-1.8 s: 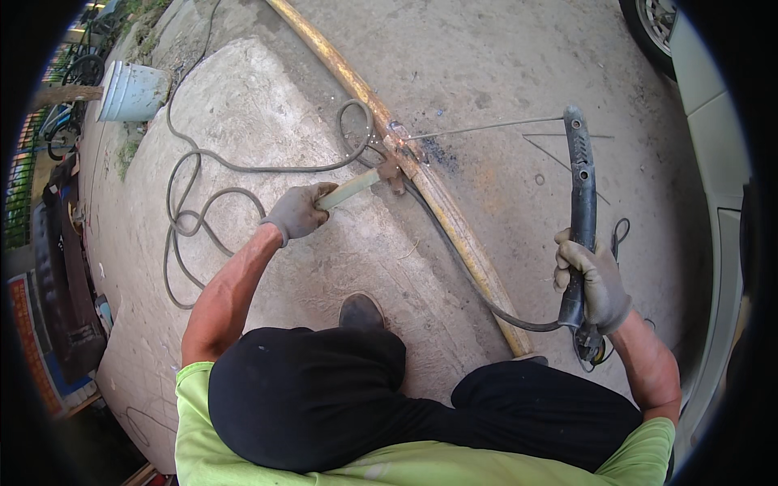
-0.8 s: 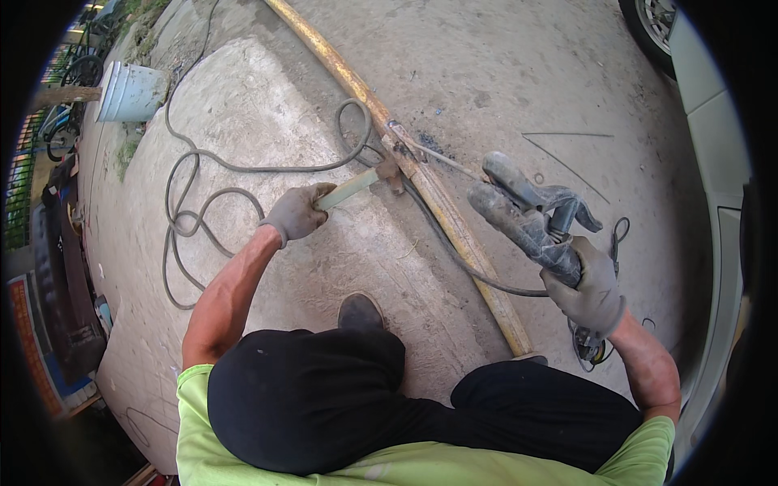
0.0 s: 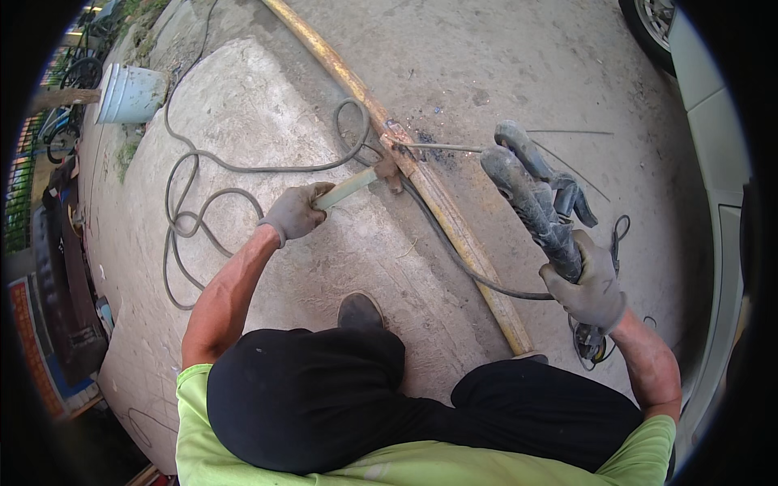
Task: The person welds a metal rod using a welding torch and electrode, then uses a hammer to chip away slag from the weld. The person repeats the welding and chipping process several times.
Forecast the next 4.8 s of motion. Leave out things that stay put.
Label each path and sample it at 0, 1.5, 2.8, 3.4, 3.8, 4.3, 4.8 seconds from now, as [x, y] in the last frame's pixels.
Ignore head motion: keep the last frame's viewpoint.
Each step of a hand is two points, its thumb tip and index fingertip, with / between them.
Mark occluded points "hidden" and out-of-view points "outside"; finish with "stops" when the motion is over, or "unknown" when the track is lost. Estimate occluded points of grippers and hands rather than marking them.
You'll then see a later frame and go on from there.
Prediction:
black welding electrode holder with electrode: [540, 213] [573, 194] [580, 193] [575, 199] [572, 203] [561, 203] [568, 198]
right hand: [549, 270]/[557, 249] [553, 255]/[553, 243] [552, 257]/[551, 243] [555, 253]/[553, 241] [554, 260]/[554, 249] [551, 269]/[555, 251] [551, 256]/[552, 242]

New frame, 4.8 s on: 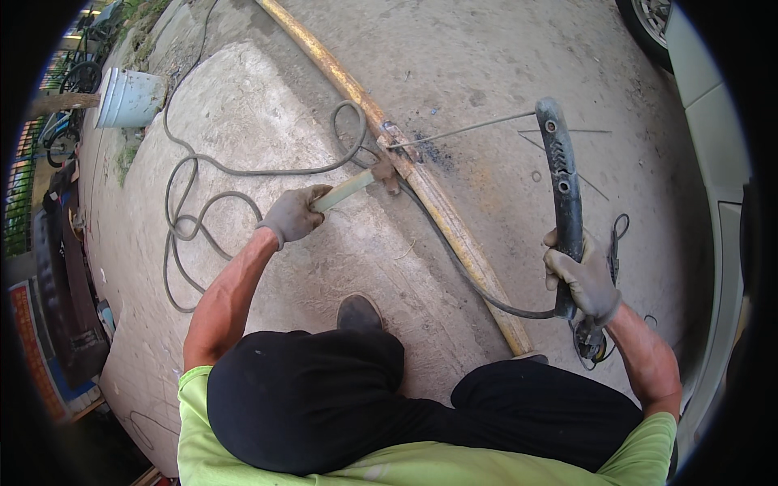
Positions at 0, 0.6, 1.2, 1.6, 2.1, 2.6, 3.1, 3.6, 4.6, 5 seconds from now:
black welding electrode holder with electrode: [565, 197] [572, 198] [578, 200] [573, 198] [578, 200] [575, 200] [523, 223] [558, 199] stops
right hand: [549, 256]/[550, 242] [552, 255]/[553, 242] [557, 248]/[554, 240] [553, 247]/[551, 239] [558, 249]/[556, 240] [555, 247]/[553, 239] [542, 273]/[547, 250] [547, 263]/[549, 245] stops

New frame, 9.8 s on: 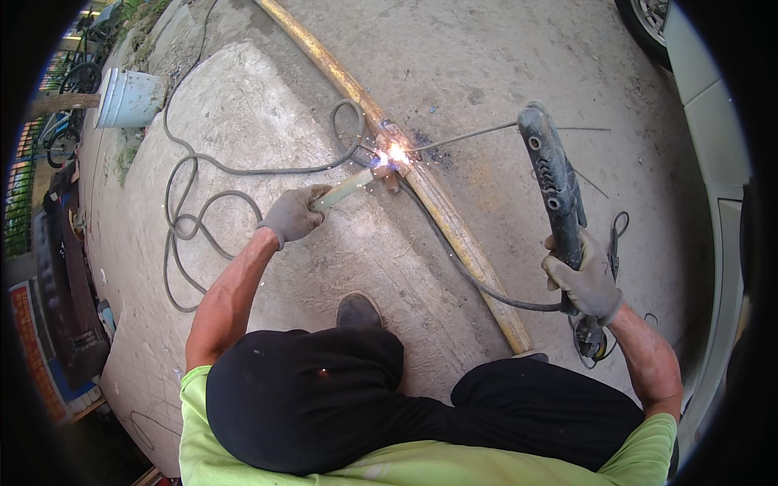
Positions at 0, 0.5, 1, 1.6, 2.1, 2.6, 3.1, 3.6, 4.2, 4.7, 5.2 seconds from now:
black welding electrode holder with electrode: [558, 200] [558, 201] [556, 201] [556, 201] [555, 202] [556, 203] [556, 204] [551, 207] [540, 199] stops

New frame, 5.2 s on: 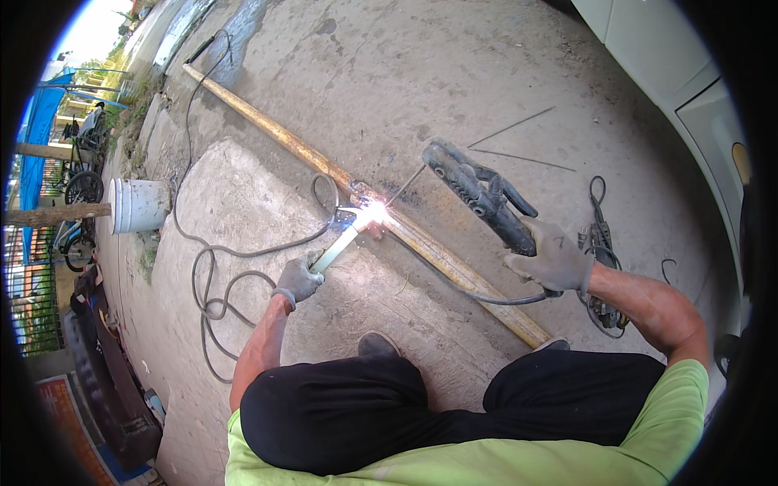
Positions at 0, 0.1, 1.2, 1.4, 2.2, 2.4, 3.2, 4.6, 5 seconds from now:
black welding electrode holder with electrode: [487, 200] [487, 201] [487, 202] [487, 203] [488, 203] [489, 204] [488, 207] [490, 193] [485, 183]
right hand: [508, 261]/[515, 245] [508, 261]/[515, 247] [510, 261]/[517, 246] [510, 262]/[516, 246] [512, 262]/[515, 244] [512, 262]/[517, 245] [512, 265]/[515, 247] [505, 255]/[508, 240] [498, 244]/[501, 226]

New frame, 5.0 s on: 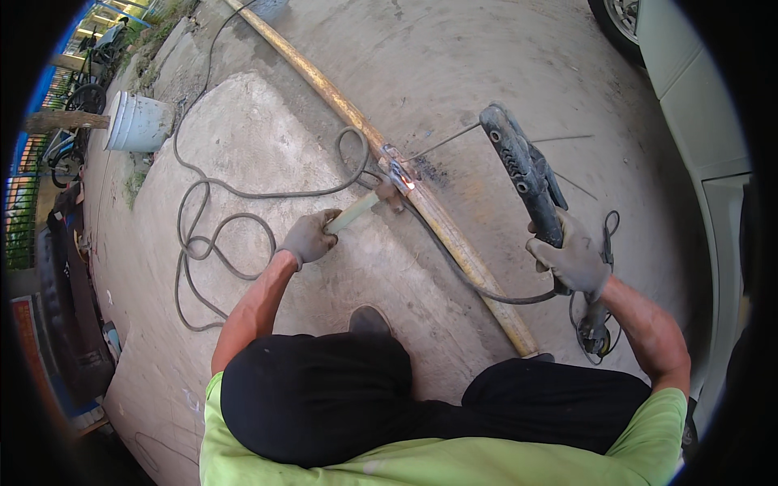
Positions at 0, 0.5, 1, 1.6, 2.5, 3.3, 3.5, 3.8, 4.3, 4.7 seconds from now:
black welding electrode holder with electrode: [531, 185] [516, 171] [506, 164] [502, 166] stops
right hand: [530, 246]/[534, 229] [518, 229]/[521, 217] [510, 220]/[514, 207] stops

